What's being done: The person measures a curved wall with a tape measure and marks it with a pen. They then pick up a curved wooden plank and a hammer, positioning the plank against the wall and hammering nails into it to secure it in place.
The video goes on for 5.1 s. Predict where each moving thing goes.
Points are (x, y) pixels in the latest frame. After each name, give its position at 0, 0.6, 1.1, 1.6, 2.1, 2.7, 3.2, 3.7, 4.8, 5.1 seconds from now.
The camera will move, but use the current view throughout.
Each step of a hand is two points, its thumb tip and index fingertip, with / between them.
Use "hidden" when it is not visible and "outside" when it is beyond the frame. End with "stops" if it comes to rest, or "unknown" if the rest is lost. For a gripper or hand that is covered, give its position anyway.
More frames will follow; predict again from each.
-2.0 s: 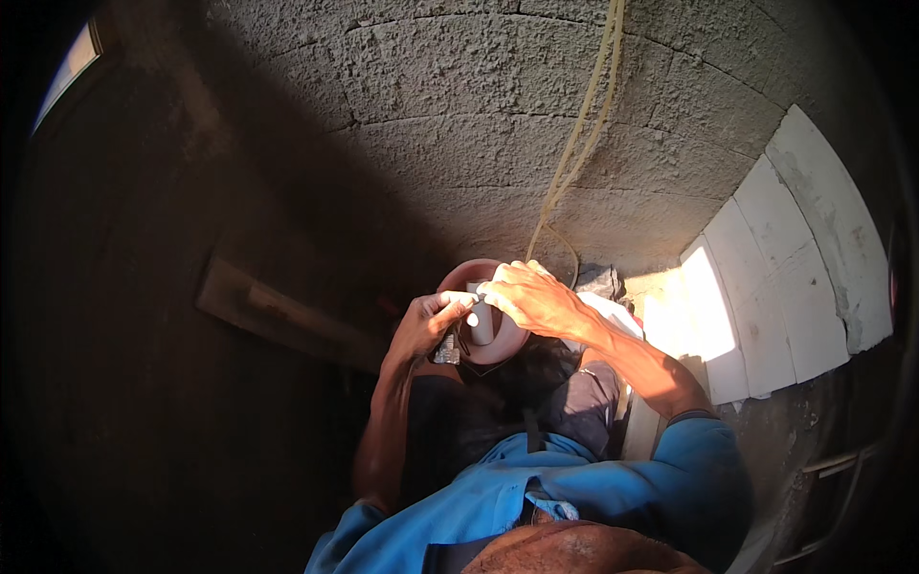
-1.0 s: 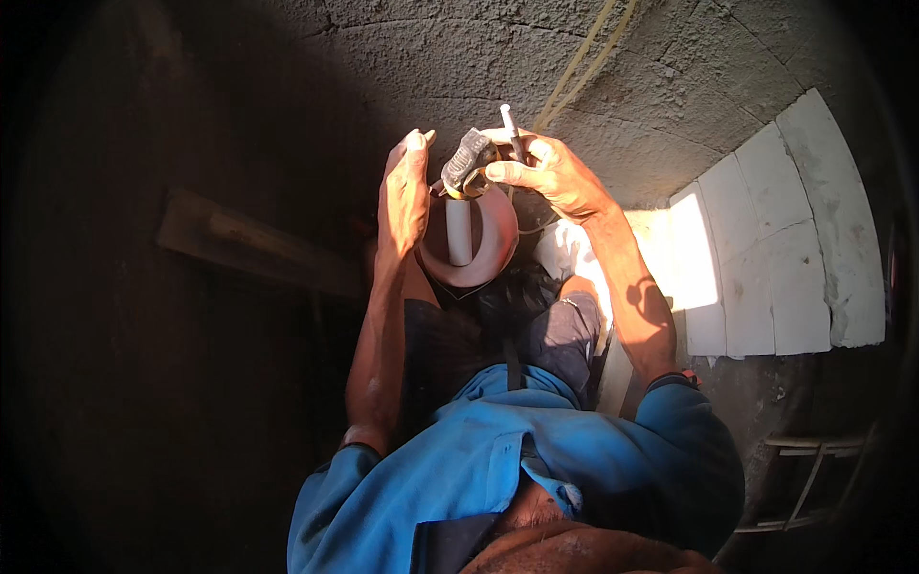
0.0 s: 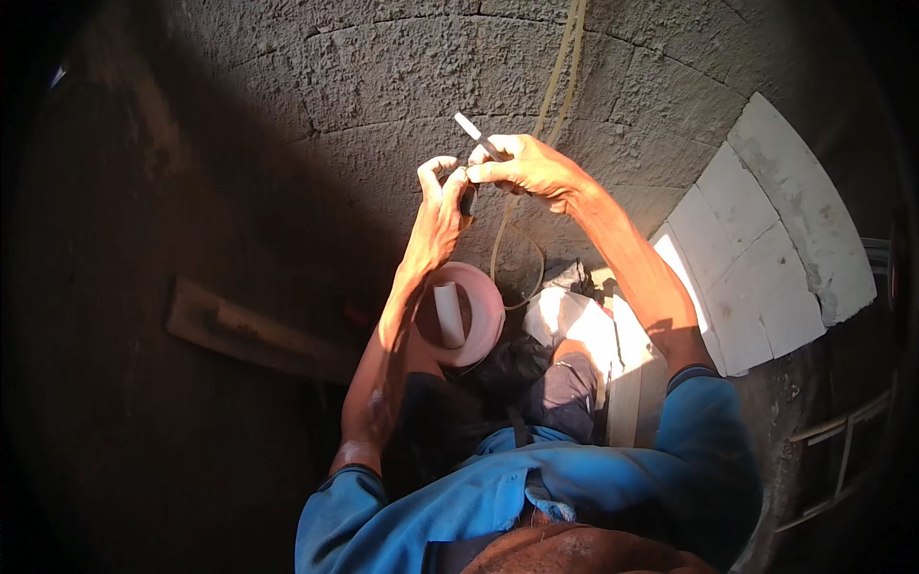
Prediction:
yellow and black tape measure: (465, 194) (478, 104) (467, 103) (470, 104) (460, 104) (456, 101) (448, 91) (477, 107) stops
black marker pen with white cap: (478, 138) hidden hidden hidden (496, 25) (490, 39) (482, 32) (466, 38) (452, 31) (457, 31)
left hand: (468, 186)/(470, 175) (470, 61)/(477, 76) (465, 30)/(443, 50) (468, 13)/(445, 34) (453, 16)/(434, 41) (457, 20)/(436, 42) (453, 18)/(430, 43) (444, 22)/(426, 37) (430, 24)/(418, 33) (433, 23)/(421, 32)
right hand: (474, 173)/(477, 171) outside outside outside (468, 3)/outside (477, 16)/(489, 10) (470, 10)/(478, 3) (460, 17)/(466, 10) (445, 11)/(462, 9) (452, 12)/(468, 11)

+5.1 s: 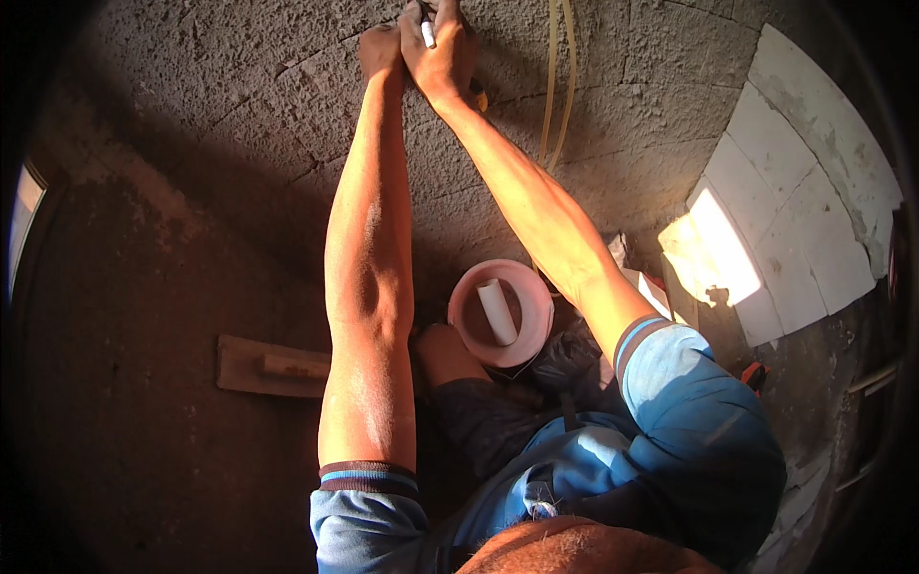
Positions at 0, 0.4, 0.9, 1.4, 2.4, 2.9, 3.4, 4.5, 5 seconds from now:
yellow and black tape measure: (478, 96) (479, 98) (477, 98) (475, 99) (431, 74) (422, 99) (238, 213) (229, 208) (227, 189)
black marker pen with white cap: (427, 26) (429, 33) (425, 31) (422, 31) (449, 39) (424, 80) (332, 63) (263, 54) (261, 57)
left hand: (405, 20)/(398, 32) (403, 21)/(396, 36) (400, 21)/(393, 37) (397, 22)/(396, 38) (408, 13)/(401, 49) (414, 44)/(418, 49) (193, 167)/(206, 162) (183, 171)/(188, 171) (182, 169)/(181, 176)
right hand: (414, 7)/(431, 1) (413, 15)/(432, 8) (409, 14)/(427, 7) (404, 15)/(418, 6) (422, 64)/(434, 43) (409, 93)/(415, 67) (316, 69)/(302, 47) (266, 74)/(240, 54) (264, 79)/(236, 56)

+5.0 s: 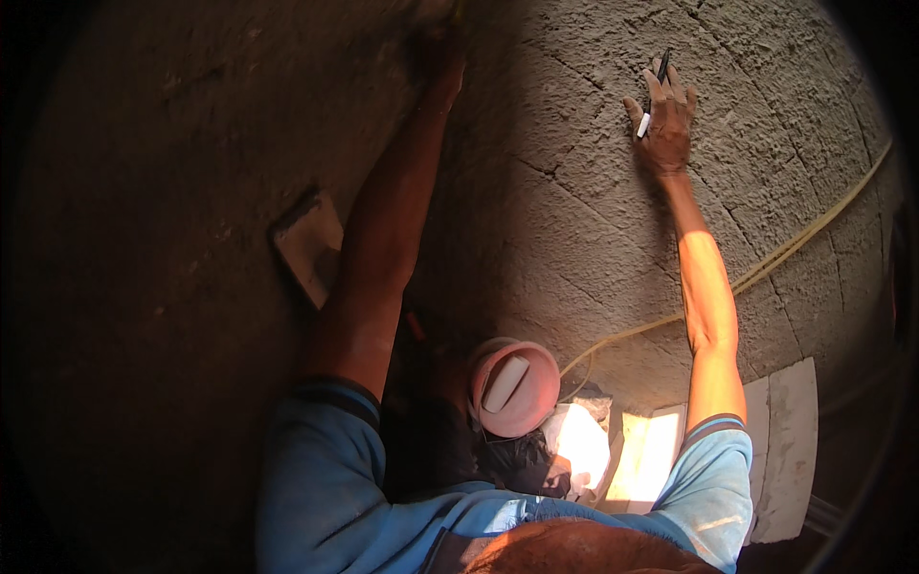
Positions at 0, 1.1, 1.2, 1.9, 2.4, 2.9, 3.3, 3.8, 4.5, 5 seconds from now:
left hand: (458, 24)/(438, 23) (459, 21)/(442, 22) (465, 22)/(448, 23) (453, 15)/(448, 26) (456, 18)/(444, 25) (461, 12)/(460, 35) (471, 20)/(457, 29) (464, 16)/(453, 28) (478, 34)/(466, 37) (496, 35)/(489, 46)

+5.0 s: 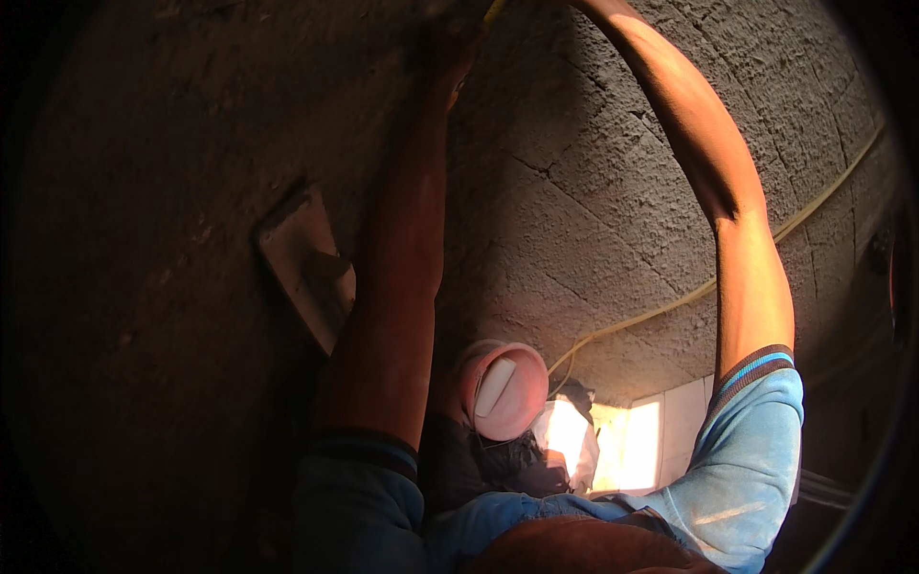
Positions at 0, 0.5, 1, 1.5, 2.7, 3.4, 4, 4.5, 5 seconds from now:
yellow and black tape measure: (455, 92) (439, 101) (569, 323) (607, 458) outside hidden hidden hidden hidden
black marker pen with white cap: hidden hidden (599, 334) (613, 447) outside hidden hidden hidden hidden
wooden plank with nails: (609, 448) (609, 448) (609, 448) (609, 448) (609, 448) (627, 510) (682, 457) (601, 387) (578, 231)
claw hammer with yellow handle: hidden hidden hidden outside outside outside (675, 565) (689, 486) (655, 363)
left hand: (490, 25)/(479, 37) (480, 37)/(471, 36) (613, 251)/(606, 242) (641, 408)/(634, 404) (581, 491)/(570, 493) (602, 527)/(597, 517) (669, 522)/(667, 497) (684, 442)/(656, 420) (729, 307)/(699, 254)
right hand: outside outside (586, 353)/(595, 311) (611, 453)/(592, 454) outside outside (653, 569)/(652, 560) (692, 488)/(695, 472) (682, 361)/(674, 349)

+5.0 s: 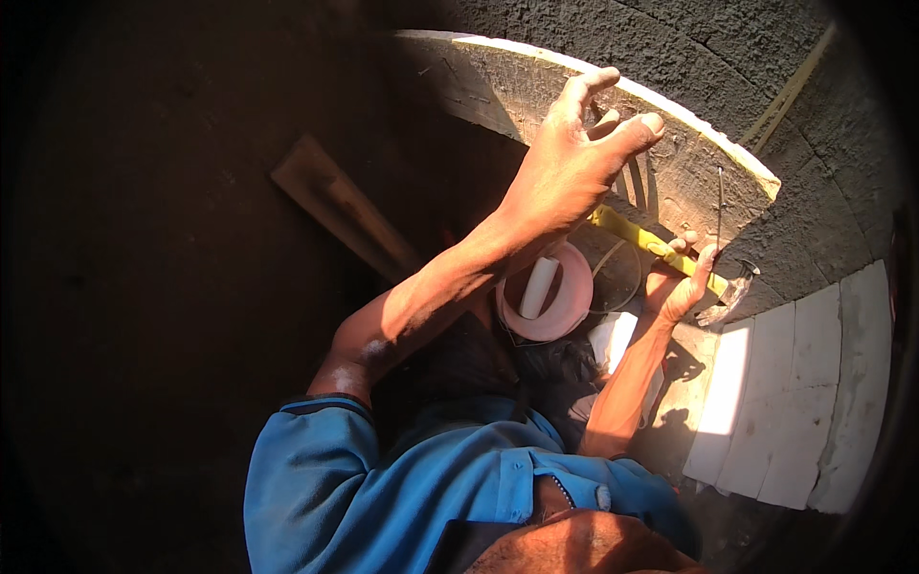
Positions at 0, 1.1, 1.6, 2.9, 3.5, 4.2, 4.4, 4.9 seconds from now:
wooden plank with nails: (603, 122) (543, 9) (535, 10) (198, 391) (198, 405) (197, 411) stops
claw hammer with yellow handle: (678, 258) (667, 131) (660, 127) outside outside outside (390, 11) (388, 17)
left hand: (645, 131)/(605, 83) outside/(394, 15) outside/(388, 15) (193, 388)/(195, 369) (196, 386)/(198, 372) (196, 392)/(197, 372) (194, 399)/(196, 384) (194, 401)/(197, 381)
right hand: (712, 258)/(704, 242) (701, 129)/(690, 118) (689, 118)/(681, 110) outside outside outside (373, 14)/(391, 20) (376, 38)/(392, 45)

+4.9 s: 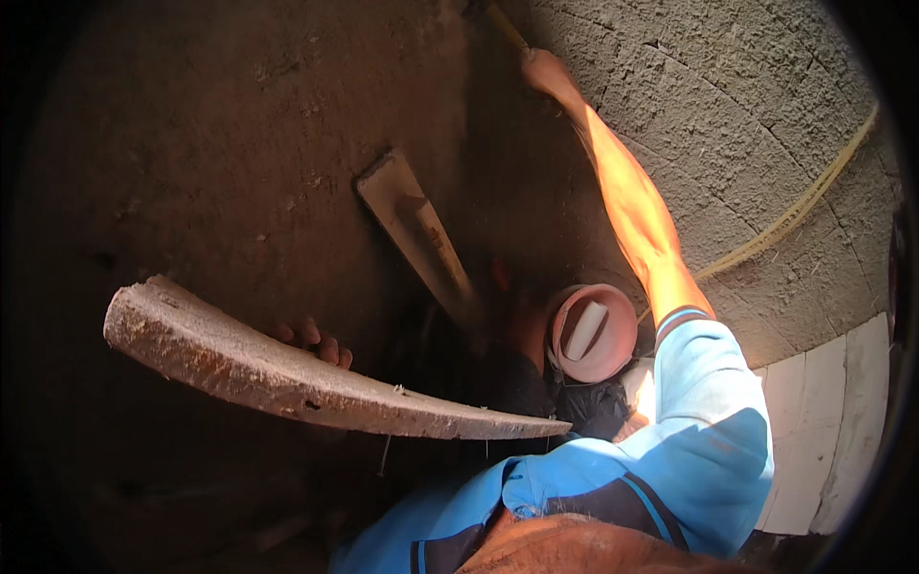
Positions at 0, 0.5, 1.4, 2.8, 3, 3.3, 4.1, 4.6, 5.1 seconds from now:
wooden plank with nails: (290, 380) (295, 368) (427, 213) (632, 74) (626, 65) (634, 69) (633, 67) (648, 74) (644, 76)
claw hammer with yellow handle: (508, 30) (501, 26) (605, 127) (769, 172) (769, 157) (769, 157) (766, 173) (766, 182) (761, 181)
left hand: (255, 367)/(276, 341) (265, 346)/(290, 320) (328, 181)/(345, 166) (509, 13)/(490, 18) (524, 11)/(497, 8) (526, 10)/(512, 16) (506, 7)/(507, 22) (519, 9)/(506, 16) (520, 9)/(494, 13)
right hand: (509, 45)/(516, 57) (524, 31)/(530, 33) (603, 159)/(598, 167) (745, 162)/(752, 159) (749, 154)/(756, 151) (749, 154)/(757, 150) (740, 149)/(748, 148) (749, 160)/(748, 162) (742, 158)/(745, 162)

